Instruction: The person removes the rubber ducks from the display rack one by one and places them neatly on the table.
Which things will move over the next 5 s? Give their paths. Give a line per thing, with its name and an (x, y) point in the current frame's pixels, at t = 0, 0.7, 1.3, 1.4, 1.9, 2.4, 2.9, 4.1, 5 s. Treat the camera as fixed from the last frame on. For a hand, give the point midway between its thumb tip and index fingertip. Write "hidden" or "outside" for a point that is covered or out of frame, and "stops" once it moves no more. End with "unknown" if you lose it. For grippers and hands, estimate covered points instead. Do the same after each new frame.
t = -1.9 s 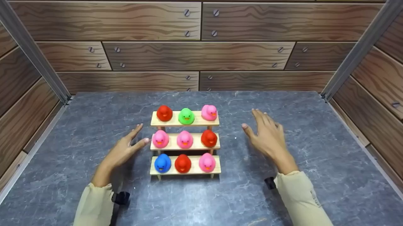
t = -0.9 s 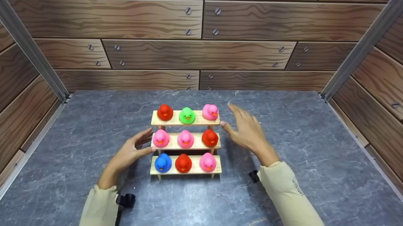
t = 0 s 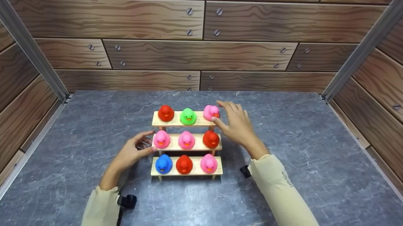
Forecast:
pink rubber duck: (212, 113) (211, 113) (214, 113) (216, 113) (226, 113) (234, 115) (237, 121) (238, 130) (238, 136)
right hand: (220, 113) (218, 112) (219, 112) (221, 112) (232, 113) (238, 115) (240, 121) (241, 131) (242, 137)

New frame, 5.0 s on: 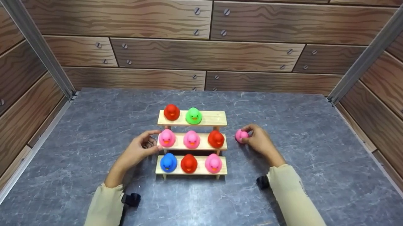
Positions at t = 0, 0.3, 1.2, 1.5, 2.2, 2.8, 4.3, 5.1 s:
right hand: (247, 138) (247, 137) (248, 138) (249, 136) (250, 128) (244, 121) (212, 116) (203, 118)

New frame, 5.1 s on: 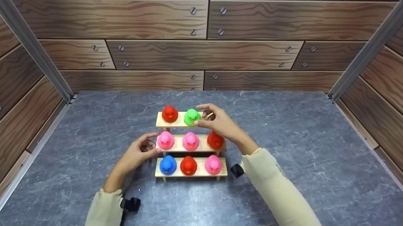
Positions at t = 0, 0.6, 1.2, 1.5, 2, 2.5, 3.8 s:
green rubber duck: (192, 117) (193, 118) (192, 118) (194, 118) (197, 117) (212, 114) (249, 116)
right hand: (201, 119) (198, 121) (198, 121) (199, 121) (203, 119) (218, 117) (255, 119)

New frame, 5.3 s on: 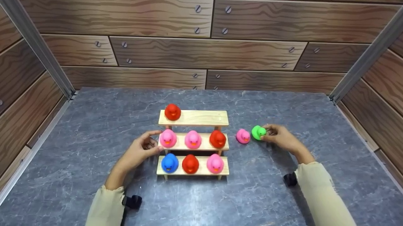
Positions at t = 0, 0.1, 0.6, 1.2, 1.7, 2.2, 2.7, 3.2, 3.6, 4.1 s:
right hand: (265, 136) (265, 136) (265, 139) (266, 141) (269, 130) (267, 123) (256, 117) (237, 117) (221, 116) (206, 117)

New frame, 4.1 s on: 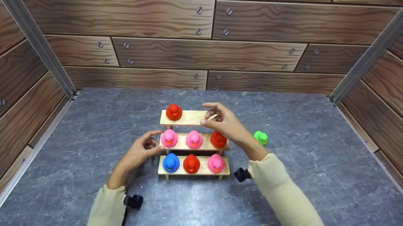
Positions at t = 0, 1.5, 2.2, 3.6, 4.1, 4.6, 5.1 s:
red rubber duck: (174, 112) (174, 112) (174, 113) (182, 110) (194, 105) (209, 106) (222, 106)
right hand: (208, 117) (182, 114) (181, 114) (188, 113) (201, 109) (215, 110) (228, 111)

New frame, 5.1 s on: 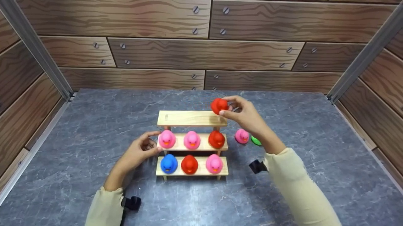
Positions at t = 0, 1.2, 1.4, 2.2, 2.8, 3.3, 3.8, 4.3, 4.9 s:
red rubber duck: (220, 106) (256, 114) (260, 115) (267, 120) (267, 124) (268, 127) (268, 129) (274, 129) (276, 133)
right hand: (226, 111) (262, 118) (266, 119) (272, 124) (272, 128) (273, 130) (274, 132) (280, 133) (282, 135)

